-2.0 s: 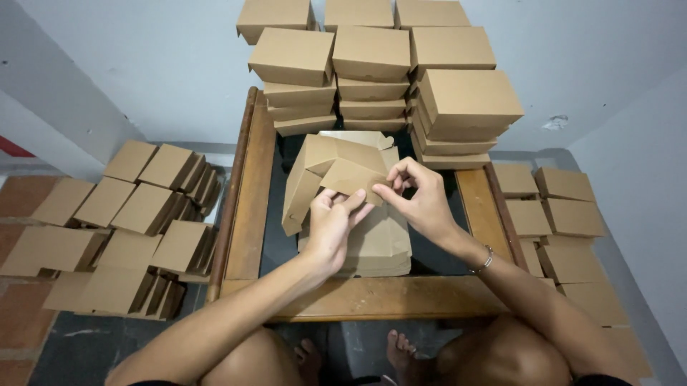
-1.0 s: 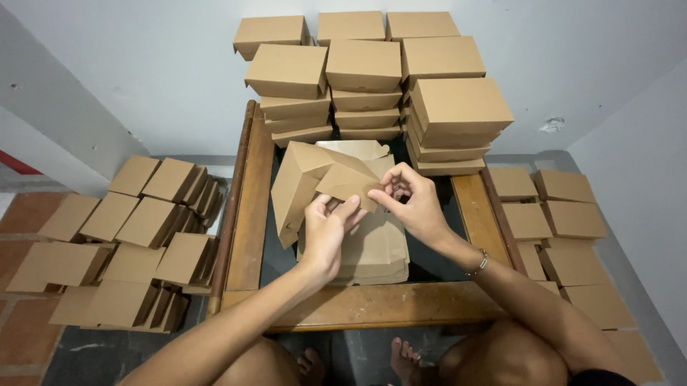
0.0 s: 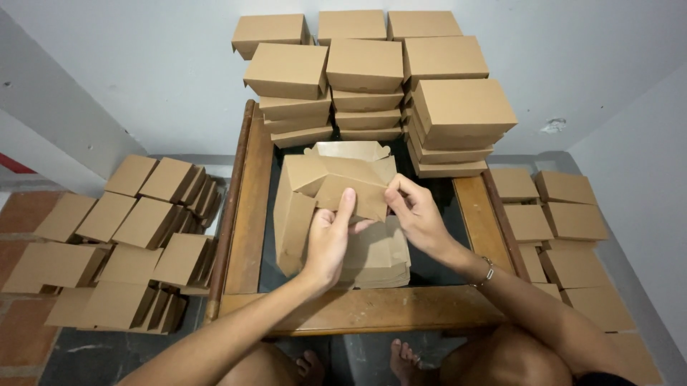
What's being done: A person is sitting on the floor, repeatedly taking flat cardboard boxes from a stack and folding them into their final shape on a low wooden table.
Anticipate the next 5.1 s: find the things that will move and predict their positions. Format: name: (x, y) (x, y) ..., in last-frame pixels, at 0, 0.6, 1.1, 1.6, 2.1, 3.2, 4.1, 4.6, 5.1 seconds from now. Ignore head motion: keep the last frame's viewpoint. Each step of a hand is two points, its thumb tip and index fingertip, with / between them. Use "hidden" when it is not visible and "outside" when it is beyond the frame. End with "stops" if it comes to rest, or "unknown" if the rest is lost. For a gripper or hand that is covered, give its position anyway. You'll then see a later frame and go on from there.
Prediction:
brown cardboard clamshell box: (327, 195) (317, 197) (313, 197) (335, 222) (365, 250) (339, 261) stops
left hand: (354, 180)/(364, 197) (382, 202)/(366, 219) (384, 224)/(357, 219) (373, 231)/(372, 214) (365, 239)/(375, 236) (367, 208)/(367, 190) (370, 206)/(371, 201) (371, 205)/(373, 186) (369, 212)/(368, 184)
right hand: (384, 188)/(388, 206) (381, 196)/(390, 211) (359, 224)/(373, 212) (377, 227)/(371, 202) (388, 213)/(379, 197) (377, 206)/(359, 180) (382, 205)/(366, 175) (384, 206)/(370, 172) (384, 193)/(370, 166)

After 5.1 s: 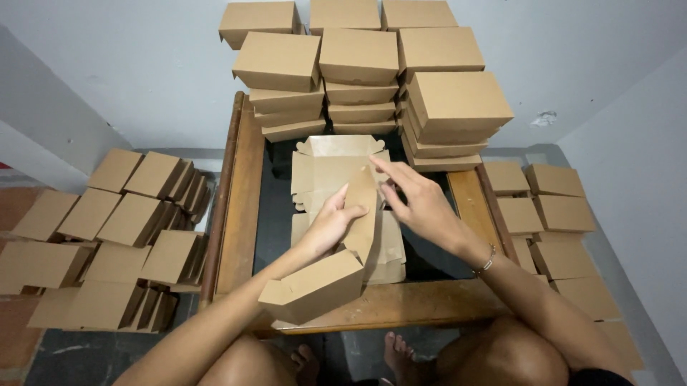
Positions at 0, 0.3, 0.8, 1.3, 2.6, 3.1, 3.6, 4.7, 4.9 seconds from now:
brown cardboard clamshell box: (337, 257) (337, 256) (337, 256) (345, 251) (356, 257) (370, 266) (361, 271) (363, 268) (344, 270)
left hand: (367, 208)/(366, 178) (370, 211)/(375, 190) (370, 209)/(374, 191) (376, 198)/(374, 191) (377, 188)/(381, 180) (370, 190)/(373, 213) (363, 191)/(362, 208) (387, 207)/(387, 208) (376, 204)/(376, 210)
right hand: (384, 188)/(369, 160) (392, 192)/(364, 169) (388, 191)/(372, 169) (389, 186)/(368, 167) (387, 180)/(368, 168) (390, 179)/(380, 175) (373, 188)/(377, 190) (377, 170)/(365, 194) (372, 174)/(359, 196)

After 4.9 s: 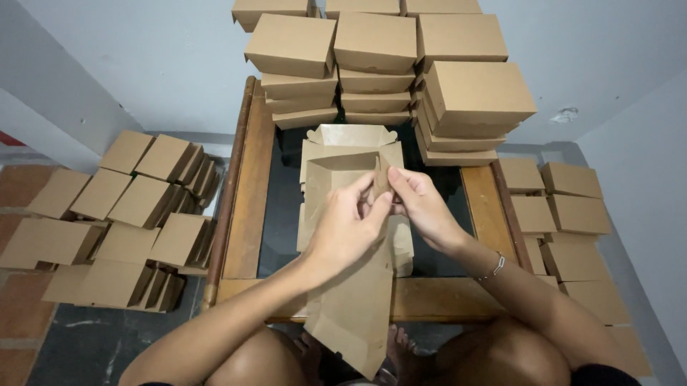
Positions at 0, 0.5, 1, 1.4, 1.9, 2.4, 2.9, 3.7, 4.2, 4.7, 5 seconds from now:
brown cardboard clamshell box: (352, 266) (343, 267) (329, 213) (327, 212) (337, 210) (353, 220) (360, 222) (363, 221) (373, 216) (372, 213) (375, 219)
left hand: (388, 198)/(388, 204) (378, 200)/(382, 183) (386, 218)/(394, 187) (387, 207)/(393, 180) (386, 193)/(398, 187) (379, 188)/(377, 179) (384, 191)/(376, 186) (386, 193)/(374, 187) (402, 193)/(394, 201) (401, 205)/(392, 220) (407, 208)/(400, 218)
right hand: (385, 167)/(371, 189) (382, 173)/(385, 201) (398, 168)/(386, 198) (392, 172)/(386, 190) (389, 177)/(392, 183) (386, 179)/(394, 179) (385, 179)/(395, 177) (387, 181)/(398, 178) (415, 166)/(407, 157) (397, 185)/(398, 174) (386, 193)/(385, 184)

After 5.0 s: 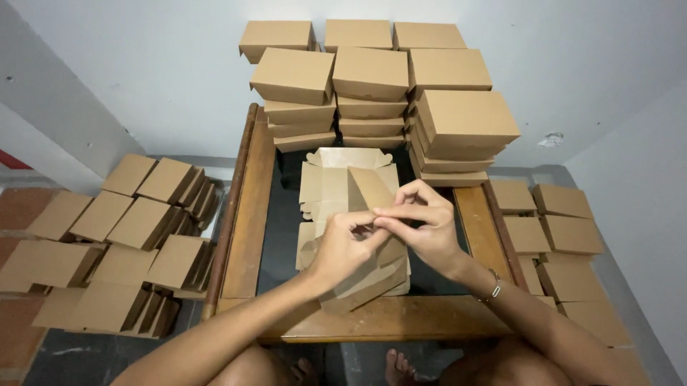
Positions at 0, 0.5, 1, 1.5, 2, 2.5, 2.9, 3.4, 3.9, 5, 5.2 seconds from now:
brown cardboard clamshell box: (367, 241) (360, 235) (359, 232) (358, 217) (364, 221) (356, 206) (346, 187) (352, 186) (352, 182) (349, 177) (348, 177)
left hand: (397, 230)/(391, 240) (387, 219)/(363, 241) (384, 226)/(374, 230) (391, 231)/(390, 225) (374, 209)/(373, 187) (365, 201)/(361, 179) (381, 205)/(382, 194) (381, 203)/(377, 197) (379, 205)/(376, 196) (371, 203)/(377, 200) (369, 205)/(376, 197)
right hand: (377, 217)/(376, 208) (385, 206)/(383, 195) (393, 199)/(389, 188) (390, 198)/(387, 191) (391, 204)/(381, 188) (387, 209)/(391, 181) (392, 203)/(398, 180) (375, 220)/(387, 180) (382, 204)/(383, 185) (378, 199)/(389, 199) (378, 200)/(390, 199)

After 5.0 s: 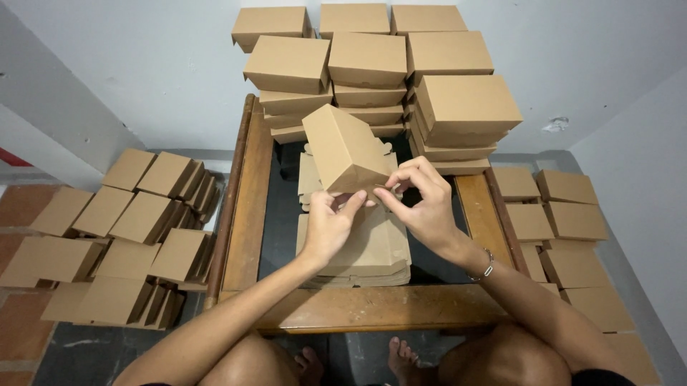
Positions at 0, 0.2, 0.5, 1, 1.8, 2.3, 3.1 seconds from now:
brown cardboard clamshell box: (347, 163) (346, 163) (348, 164) (349, 163) (346, 163) (349, 167) (347, 177)
right hand: (377, 186)/(389, 184) (377, 186)/(389, 185) (378, 186)/(391, 185) (378, 186)/(392, 184) (379, 185)/(392, 183) (394, 179)/(399, 173) (377, 202)/(395, 205)

